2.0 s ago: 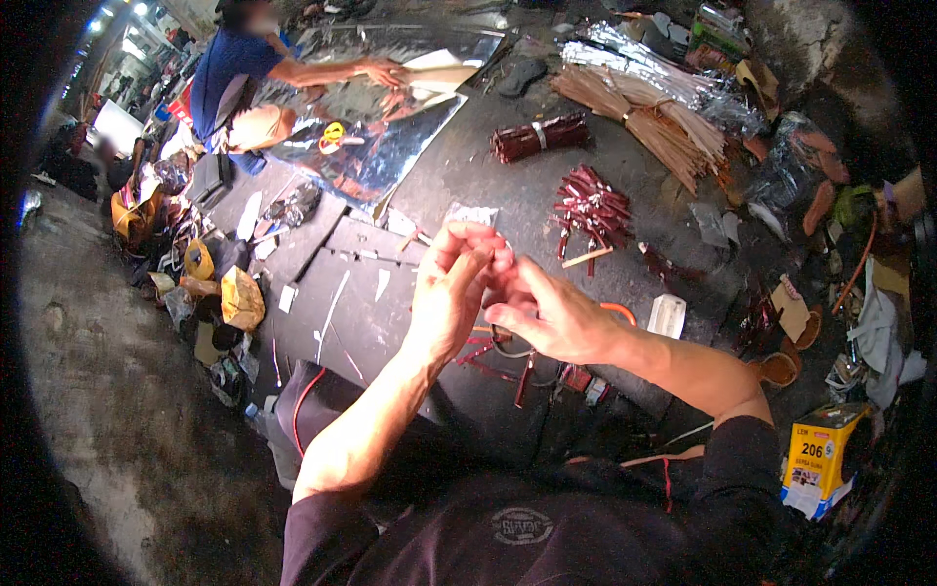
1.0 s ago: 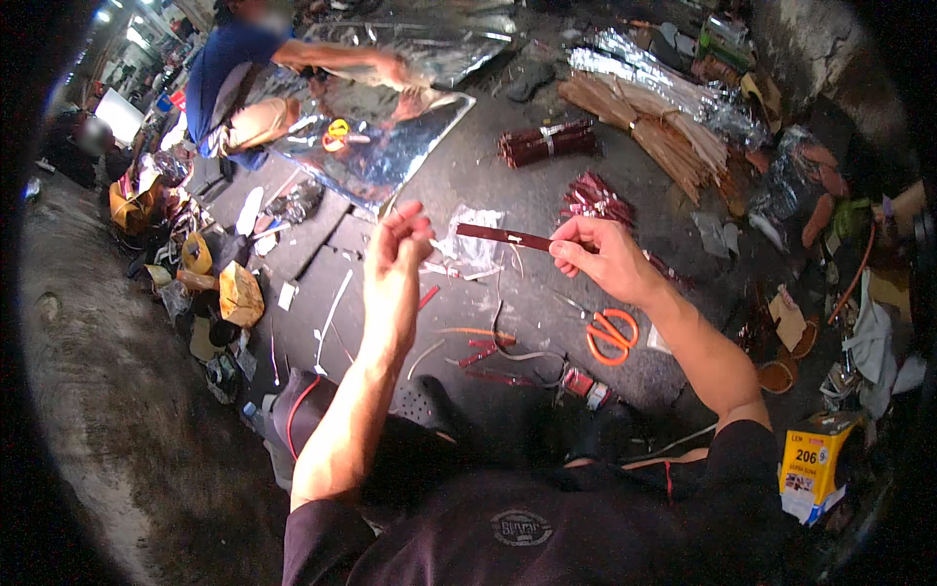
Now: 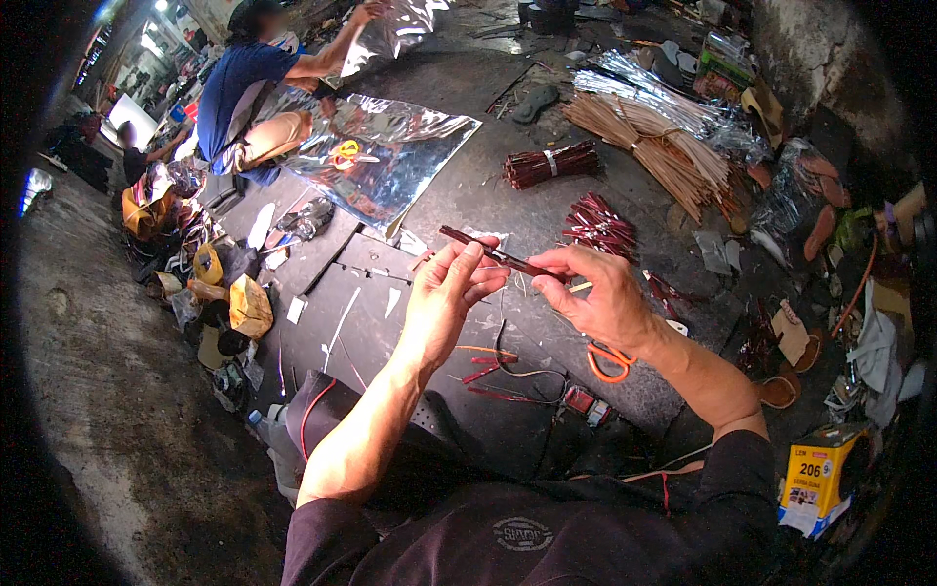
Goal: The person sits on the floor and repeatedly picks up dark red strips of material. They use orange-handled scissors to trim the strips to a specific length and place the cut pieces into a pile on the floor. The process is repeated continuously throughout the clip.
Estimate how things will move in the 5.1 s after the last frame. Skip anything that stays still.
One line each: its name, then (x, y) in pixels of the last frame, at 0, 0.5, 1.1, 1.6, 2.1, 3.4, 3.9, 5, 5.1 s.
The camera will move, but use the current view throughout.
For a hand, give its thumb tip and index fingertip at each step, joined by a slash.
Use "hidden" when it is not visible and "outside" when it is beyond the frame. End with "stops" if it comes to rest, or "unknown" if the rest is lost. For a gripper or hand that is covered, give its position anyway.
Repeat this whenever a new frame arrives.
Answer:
dark red strip with metal fitting: (501, 256) (518, 306) (494, 327) (493, 337) (514, 336) (481, 324) (472, 316) (472, 274) (470, 270)
left hand: (472, 244)/(492, 241) (497, 267)/(513, 261) (517, 322)/(519, 288) (515, 328)/(522, 302) (525, 308)/(530, 307) (508, 281)/(508, 286) (509, 275)/(506, 282) (501, 274)/(500, 270) (501, 274)/(503, 265)
right hand: (542, 286)/(540, 263) (529, 298)/(531, 278) (529, 315)/(531, 306) (530, 319)/(530, 307) (536, 307)/(537, 299) (525, 296)/(533, 284) (529, 294)/(536, 285) (537, 298)/(541, 275) (539, 297)/(542, 273)

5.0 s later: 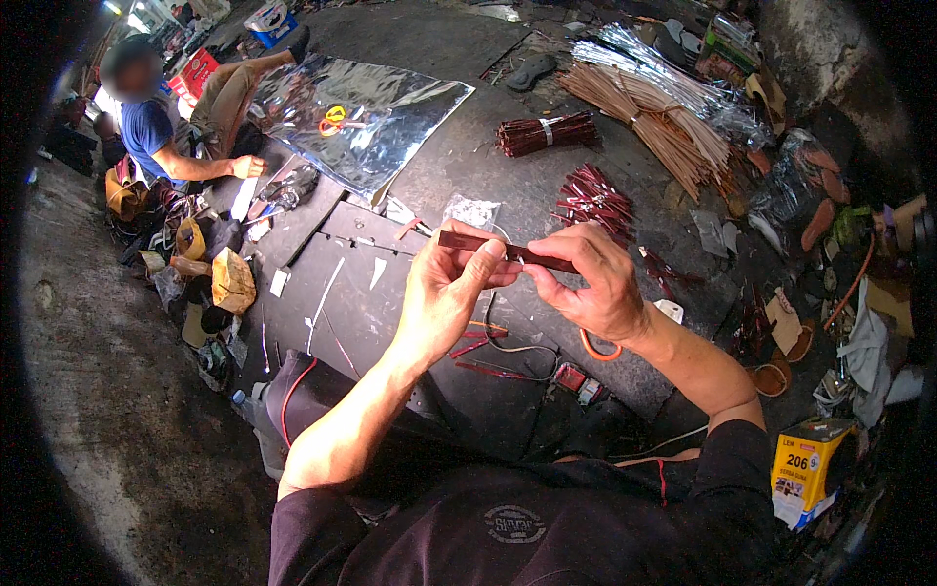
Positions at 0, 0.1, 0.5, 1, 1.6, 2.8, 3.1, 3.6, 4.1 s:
dark red strip with metal fitting: (509, 252) (510, 252) (495, 237) (493, 224) (506, 236) (499, 255) (513, 244) (511, 265) (506, 268)
left hand: (496, 245)/(494, 240) (496, 245)/(498, 235) (479, 233)/(487, 222) (476, 222)/(486, 211) (507, 255)/(501, 219) (509, 271)/(503, 236) (514, 261)/(508, 220) (510, 279)/(517, 249) (503, 280)/(504, 257)
right hand: (533, 272)/(540, 247) (535, 270)/(541, 245) (579, 274)/(583, 261) (599, 322)/(599, 296) (533, 264)/(532, 233) (538, 271)/(530, 249) (547, 258)/(545, 235) (543, 272)/(537, 248) (540, 276)/(532, 260)

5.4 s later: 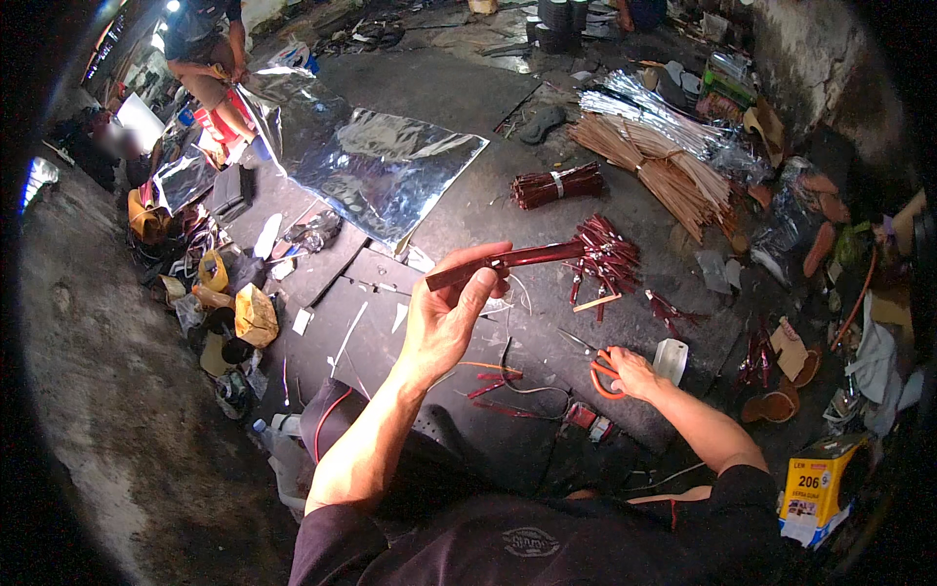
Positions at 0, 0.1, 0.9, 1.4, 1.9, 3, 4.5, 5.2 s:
dark red strip with metal fitting: (504, 261) (502, 254) (498, 240) (503, 242) (506, 243) (504, 244) (505, 254) (502, 255)
orange-handled scissors: (599, 360) (599, 360) (584, 340) (585, 341) (589, 342) (583, 339) (591, 338) (586, 319)
left hand: (494, 273)/(504, 246) (493, 267)/(500, 240) (488, 254)/(489, 228) (493, 258)/(492, 231) (498, 259)/(497, 232) (488, 257)/(487, 245) (488, 255)/(495, 258) (487, 253)/(492, 253)
right hand: (612, 387)/(613, 353) (616, 383)/(617, 355) (627, 368)/(571, 371) (626, 372)/(575, 370) (630, 367)/(578, 371) (593, 376)/(578, 361) (599, 375)/(597, 352) (585, 372)/(603, 307)

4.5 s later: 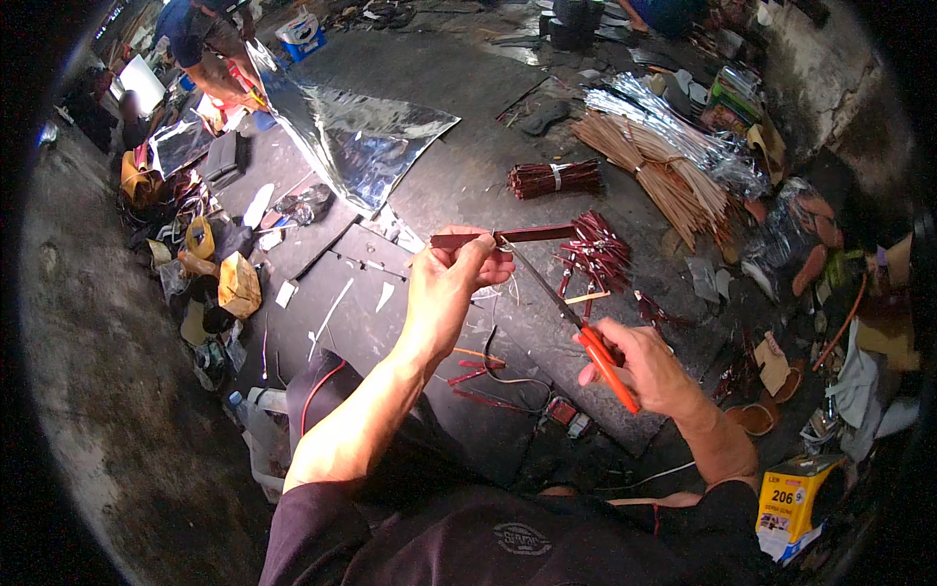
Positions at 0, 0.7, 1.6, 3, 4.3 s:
dark red strip with metal fitting: (502, 237) (499, 238) (499, 234) (488, 234) (520, 278)
orange-handled scissors: (583, 331) (579, 311) (580, 322) (571, 362) (575, 371)
left hand: (486, 237)/(491, 240) (484, 234)/(489, 235) (485, 233)/(491, 238) (469, 235)/(473, 236) (514, 290)/(506, 264)
right hand: (588, 369)/(587, 346) (573, 365)/(597, 301) (591, 362)/(574, 344) (574, 375)/(584, 358) (530, 301)/(546, 282)

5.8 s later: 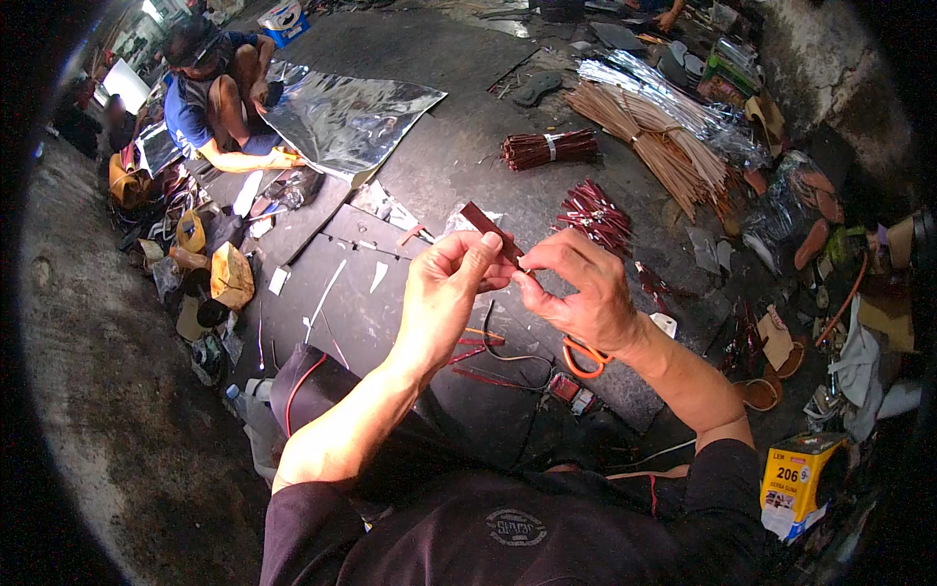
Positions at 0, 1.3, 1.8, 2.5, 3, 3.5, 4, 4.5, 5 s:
dark red strip with metal fitting: (507, 248) (513, 246) (503, 239) (529, 254) (530, 260) (525, 250) (527, 255) (521, 253) (520, 254)
left hand: (492, 235)/(507, 245) (508, 253)/(507, 246) (500, 246)/(501, 240) (517, 277)/(516, 202) (521, 280)/(520, 205) (491, 246)/(488, 229) (511, 253)/(510, 238) (507, 248)/(505, 239) (505, 245)/(501, 238)
right hand: (524, 279)/(532, 262) (529, 279)/(532, 259) (528, 277)/(526, 259) (536, 271)/(536, 236) (539, 274)/(540, 253) (560, 274)/(563, 259) (551, 278)/(564, 249) (539, 277)/(547, 255) (544, 276)/(549, 247)

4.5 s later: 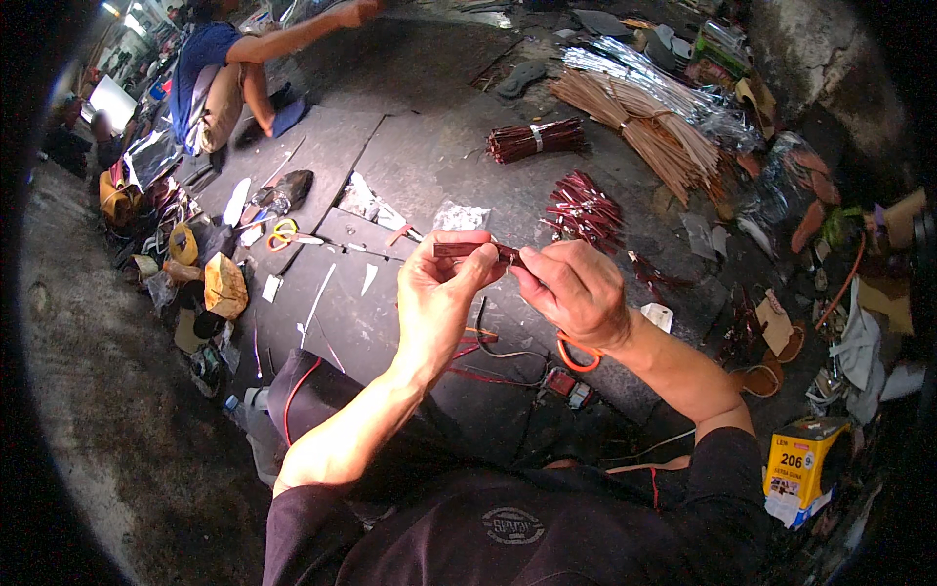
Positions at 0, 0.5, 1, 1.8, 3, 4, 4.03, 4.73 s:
dark red strip with metal fitting: (502, 253) (502, 254) (502, 258) (509, 263) (516, 262) (520, 274) (521, 274) (520, 266)
left hand: (487, 249)/(486, 239) (486, 246)/(482, 238) (491, 256)/(485, 246) (495, 264)/(489, 249) (502, 260)/(499, 249) (509, 279)/(509, 262) (510, 279)/(510, 263) (516, 274)/(514, 258)

